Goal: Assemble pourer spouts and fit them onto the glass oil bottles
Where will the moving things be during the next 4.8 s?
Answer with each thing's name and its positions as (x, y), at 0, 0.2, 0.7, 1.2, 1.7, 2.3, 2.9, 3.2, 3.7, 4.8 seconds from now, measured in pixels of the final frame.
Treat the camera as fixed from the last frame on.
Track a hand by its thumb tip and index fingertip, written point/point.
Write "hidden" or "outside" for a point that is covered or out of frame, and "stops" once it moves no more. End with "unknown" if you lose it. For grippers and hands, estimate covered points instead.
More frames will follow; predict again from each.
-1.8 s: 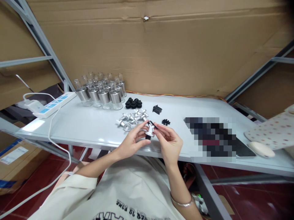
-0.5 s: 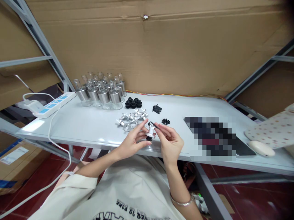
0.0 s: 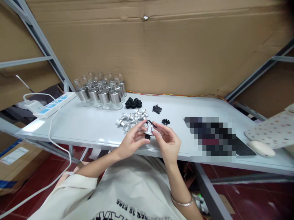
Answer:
right hand: (153, 132)/(156, 125) (148, 136)/(157, 122) (157, 130)/(157, 128) (149, 138)/(159, 126) (154, 134)/(160, 128) (157, 128)/(157, 126) (159, 127)/(156, 127) (157, 128)/(155, 128) (154, 132)/(155, 129) (151, 136)/(153, 125)

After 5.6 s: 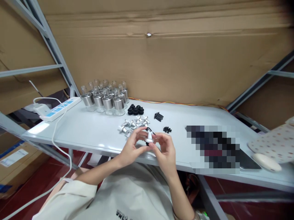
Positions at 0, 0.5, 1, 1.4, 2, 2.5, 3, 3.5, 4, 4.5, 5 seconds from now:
silver pourer spout with black lever: (149, 137) (147, 136) (116, 85) (117, 85) (134, 81) (173, 121) (171, 122) (168, 121) (168, 121) (168, 125) (167, 126)
glass oil bottle with steel sleeve: (119, 105) (119, 105) (119, 105) (119, 105) (134, 114) (164, 142) (163, 142) (160, 143) (160, 143) (161, 140) (160, 140)
left hand: (152, 147)/(147, 128) (146, 143)/(145, 127) (117, 89)/(119, 85) (120, 92)/(120, 86) (139, 93)/(139, 81) (173, 133)/(180, 123) (166, 131)/(175, 125) (164, 130)/(172, 124) (171, 139)/(174, 126) (169, 140)/(168, 125) (169, 140)/(166, 124)
right hand: (151, 143)/(155, 137) (154, 143)/(154, 139) (152, 141)/(153, 138) (153, 141)/(153, 138) (164, 140)/(166, 135) (149, 146)/(162, 130) (150, 145)/(160, 129) (149, 145)/(159, 130) (148, 145)/(160, 129) (152, 141)/(173, 121) (151, 141)/(171, 125)

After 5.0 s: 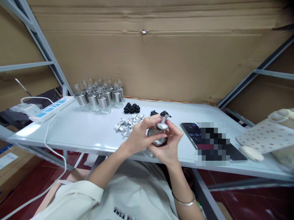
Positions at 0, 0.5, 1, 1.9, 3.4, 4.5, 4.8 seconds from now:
silver pourer spout with black lever: (163, 123) (164, 125) (107, 69) (112, 86) stops
glass oil bottle with steel sleeve: (157, 137) (158, 138) (121, 99) (115, 104) stops
silver pourer spout body: hidden hidden hidden (139, 134) (150, 133) (152, 137) (152, 137)
left hand: (165, 137)/(162, 121) (165, 137)/(164, 125) (119, 84)/(113, 70) (115, 92)/(116, 93) (147, 140)/(151, 142) (151, 148)/(157, 142) (151, 148)/(157, 142)
right hand: (147, 138)/(167, 122) (149, 138)/(170, 124) (157, 134)/(168, 123) (148, 135)/(148, 131) (148, 141)/(147, 140) (167, 131)/(165, 129) (166, 131)/(164, 130)

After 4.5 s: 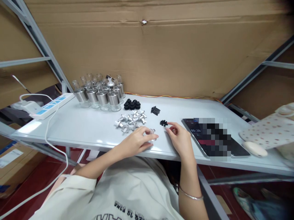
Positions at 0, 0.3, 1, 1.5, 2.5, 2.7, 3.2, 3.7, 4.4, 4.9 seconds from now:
small black spout tip: hidden (165, 126) (165, 136) (172, 139) hidden hidden hidden (158, 130) (157, 130) (156, 128)
left hand: (151, 144)/(157, 138) (151, 144)/(157, 138) (152, 145)/(157, 140) (152, 145)/(157, 139) (151, 145)/(153, 141) (152, 145)/(154, 141) (152, 145)/(154, 140) (150, 142)/(153, 129) stops
right hand: (167, 127)/(166, 125) (166, 127)/(164, 126) (168, 128)/(164, 128) (167, 135)/(171, 137) (173, 135)/(173, 136) (172, 134)/(171, 135) (158, 128)/(157, 129) (159, 131)/(161, 130) (156, 134)/(158, 131) (151, 139)/(158, 131)

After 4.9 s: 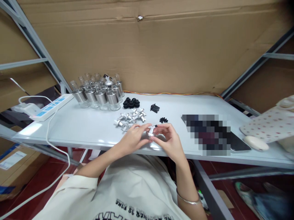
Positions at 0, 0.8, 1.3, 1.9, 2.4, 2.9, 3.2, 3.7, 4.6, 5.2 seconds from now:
silver pourer spout body: (151, 131) (151, 133) (152, 132) (153, 133) (157, 133) (156, 133) (156, 134) (160, 132) (155, 131) (154, 132)
black ribbed stopper: hidden hidden hidden hidden hidden hidden (127, 102) (148, 131) (146, 132) (148, 132)
left hand: (151, 139)/(152, 126) (151, 141)/(153, 127) (151, 140)/(154, 126) (153, 142)/(155, 127) (149, 135)/(152, 125) (123, 101)/(126, 101) (124, 103)/(127, 103) (147, 127)/(150, 125) (146, 128)/(143, 130) (149, 136)/(147, 131)
right hand: (151, 137)/(157, 128) (152, 138)/(156, 130) (152, 138)/(159, 128) (160, 130)/(156, 126) (160, 129)/(158, 128) (160, 130)/(158, 128) (159, 130)/(157, 128) (164, 128)/(162, 124) (157, 133)/(160, 133) (156, 134)/(155, 132)

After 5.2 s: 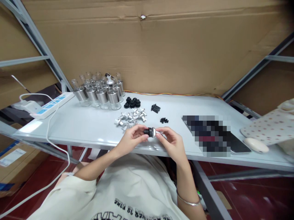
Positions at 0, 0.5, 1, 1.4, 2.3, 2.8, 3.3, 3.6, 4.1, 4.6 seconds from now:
silver pourer spout body: (155, 132) (154, 137) (154, 137) (152, 136) (151, 137) (149, 134) (149, 136) stops
black ribbed stopper: (149, 132) (149, 136) (149, 137) (148, 135) (150, 134) (149, 137) (149, 139) stops
left hand: (149, 136)/(147, 130) (150, 140)/(148, 136) (151, 141)/(148, 137) (151, 140)/(145, 136) (149, 136)/(148, 131) (152, 140)/(144, 135) (151, 144)/(147, 136) (150, 144)/(147, 136) (150, 146)/(147, 137) (147, 147)/(147, 138)
right hand: (157, 134)/(155, 132) (155, 138)/(155, 136) (155, 139)/(153, 137) (153, 137)/(151, 136) (152, 136)/(151, 131) (149, 139)/(148, 134) (148, 143)/(147, 137) (148, 144)/(146, 137) stops

